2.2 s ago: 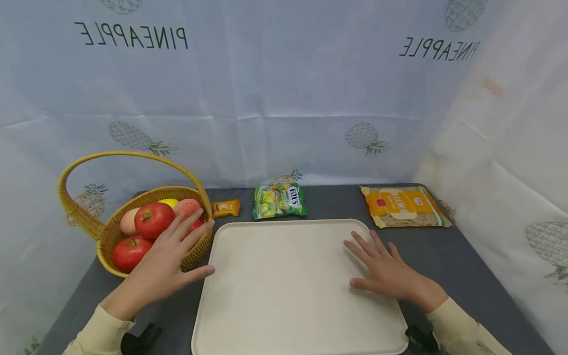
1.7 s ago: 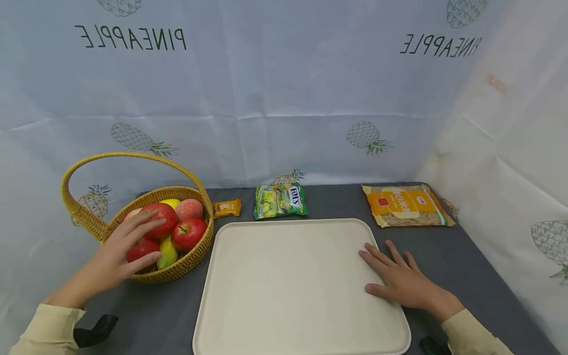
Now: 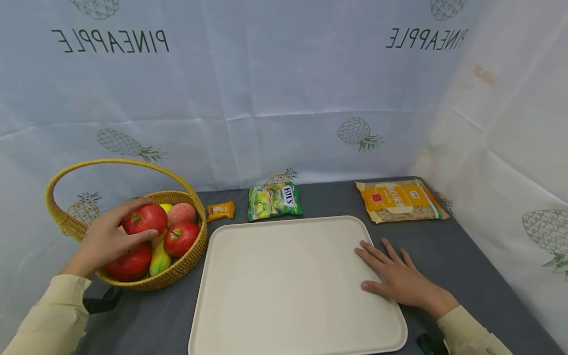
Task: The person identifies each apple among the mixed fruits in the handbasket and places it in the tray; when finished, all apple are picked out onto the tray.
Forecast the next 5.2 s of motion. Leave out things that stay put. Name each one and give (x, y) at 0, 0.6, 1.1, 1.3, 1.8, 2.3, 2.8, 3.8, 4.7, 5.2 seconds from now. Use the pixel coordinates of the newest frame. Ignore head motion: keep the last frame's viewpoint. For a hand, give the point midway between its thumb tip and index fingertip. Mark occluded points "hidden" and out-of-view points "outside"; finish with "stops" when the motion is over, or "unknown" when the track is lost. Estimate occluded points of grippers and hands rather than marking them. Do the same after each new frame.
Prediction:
red apple: (146, 221) (175, 229) (217, 253) (227, 260) (235, 271) stops
left hand: (149, 218) (180, 236) (225, 260) (236, 266) (243, 276) (244, 276) (243, 275) (135, 248) (137, 260) (133, 252)

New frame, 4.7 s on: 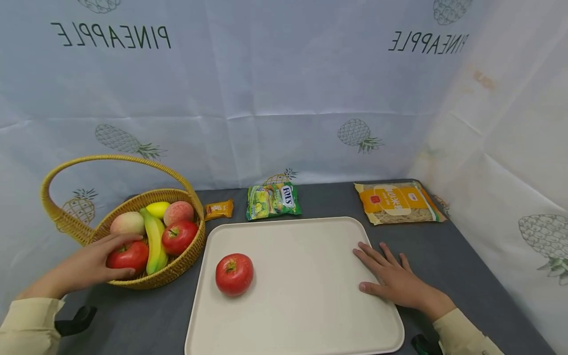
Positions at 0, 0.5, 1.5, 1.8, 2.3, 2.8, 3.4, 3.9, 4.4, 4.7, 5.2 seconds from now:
red apple: (128, 257) (125, 249) (188, 215) (231, 220) (276, 247) (297, 263) (299, 267) stops
left hand: (133, 259) (130, 251) (191, 220) (235, 227) (285, 255) (307, 271) (312, 277) (310, 275) (309, 276) (282, 254) (178, 234)

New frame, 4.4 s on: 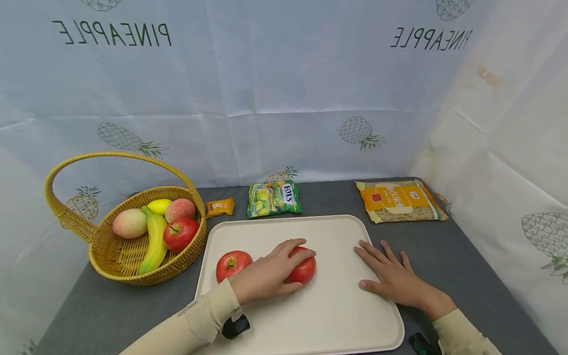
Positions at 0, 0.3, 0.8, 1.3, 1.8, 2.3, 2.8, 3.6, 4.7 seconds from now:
red apple: (181, 234) (181, 234) (181, 234) (181, 234) (181, 234) (180, 234) (173, 217) (232, 200) (354, 258)
left hand: (309, 274) (281, 252) (178, 231) (175, 239) (180, 240) (181, 240) (173, 221) (231, 208) (362, 265)

